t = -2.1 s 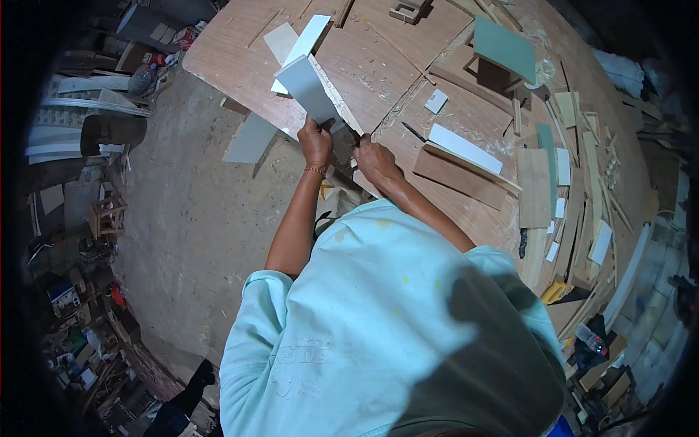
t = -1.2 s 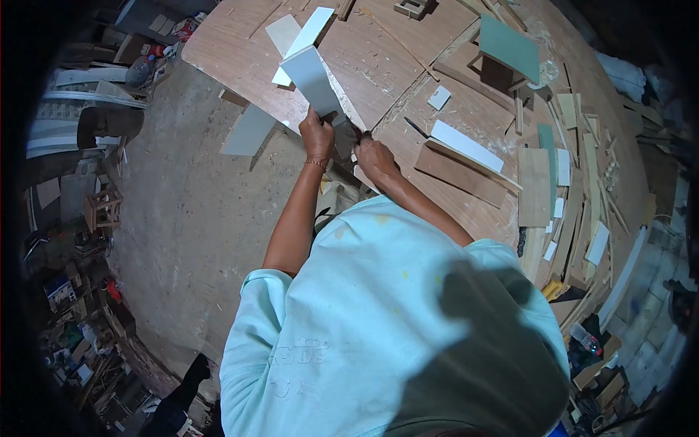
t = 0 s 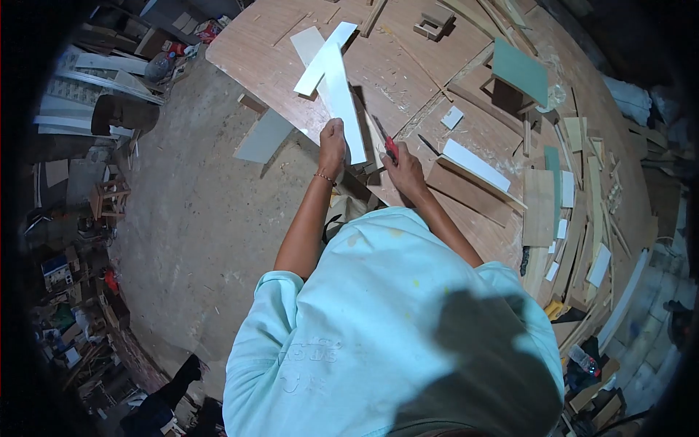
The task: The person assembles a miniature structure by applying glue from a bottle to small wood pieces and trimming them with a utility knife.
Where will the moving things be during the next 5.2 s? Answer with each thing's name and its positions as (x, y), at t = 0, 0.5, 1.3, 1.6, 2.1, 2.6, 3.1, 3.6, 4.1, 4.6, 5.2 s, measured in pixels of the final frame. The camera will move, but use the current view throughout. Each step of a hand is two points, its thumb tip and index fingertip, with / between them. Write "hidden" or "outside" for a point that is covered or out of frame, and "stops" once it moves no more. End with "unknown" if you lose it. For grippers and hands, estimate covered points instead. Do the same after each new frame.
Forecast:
white laminated wood strip: (343, 104) (346, 115) (361, 121) (361, 124) (372, 135) (346, 120) (354, 126) (363, 134) (350, 118) (343, 120) (345, 124)
red utility knife: (389, 145) (379, 162) (378, 157) (379, 156) (382, 132) (378, 160) (377, 153) (378, 138) (374, 145) (375, 153) (370, 153)
left hand: (341, 120)/(347, 125) (341, 124)/(349, 138) (352, 131)/(361, 141) (355, 135)/(364, 143) (362, 143)/(371, 153) (337, 130)/(343, 145) (344, 134)/(350, 149) (351, 144)/(356, 155) (342, 131)/(353, 138) (331, 125)/(342, 146) (334, 128)/(345, 146)
right hand: (383, 153)/(392, 149) (375, 164)/(385, 163) (373, 160)/(386, 161) (374, 159)/(387, 161) (380, 133)/(394, 138) (372, 165)/(386, 166) (371, 157)/(385, 158) (368, 144)/(384, 146) (375, 145)/(378, 143) (369, 156)/(383, 157) (365, 158)/(382, 157)

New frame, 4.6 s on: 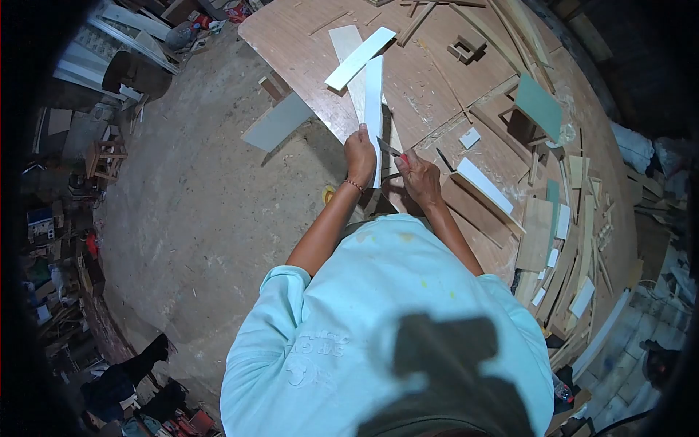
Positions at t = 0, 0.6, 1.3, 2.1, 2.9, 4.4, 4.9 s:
white laminated wood strip: (374, 120) (374, 125) (377, 127) (392, 144) (372, 124) (384, 138) (369, 113)
red utility knife: (401, 157) (396, 156) (400, 158) (408, 138) (398, 153) (406, 141) (413, 139)
left hand: (362, 123)/(367, 145) (364, 126)/(369, 145) (368, 124)/(377, 149) (382, 140)/(384, 164) (363, 121)/(372, 145) (373, 133)/(376, 154) (375, 136)/(370, 134)
right hand: (396, 159)/(406, 162) (391, 160)/(405, 163) (395, 160)/(407, 165) (403, 138)/(414, 145) (391, 156)/(404, 160) (406, 139)/(404, 146) (406, 133)/(407, 140)

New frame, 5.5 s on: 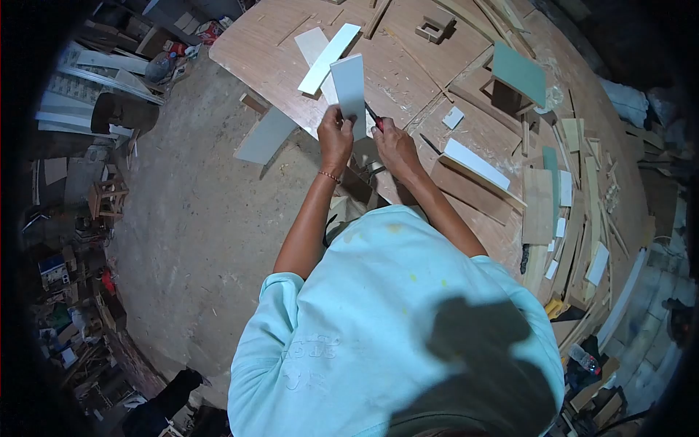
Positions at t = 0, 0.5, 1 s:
white laminated wood strip: (351, 96) (339, 98) (378, 117)
red utility knife: (378, 122) (378, 143) (398, 124)
left hand: (350, 118)/(347, 113) (333, 107)/(333, 98) (374, 98)/(374, 106)
right hand: (375, 130)/(383, 127) (376, 148)/(384, 145) (402, 137)/(407, 130)

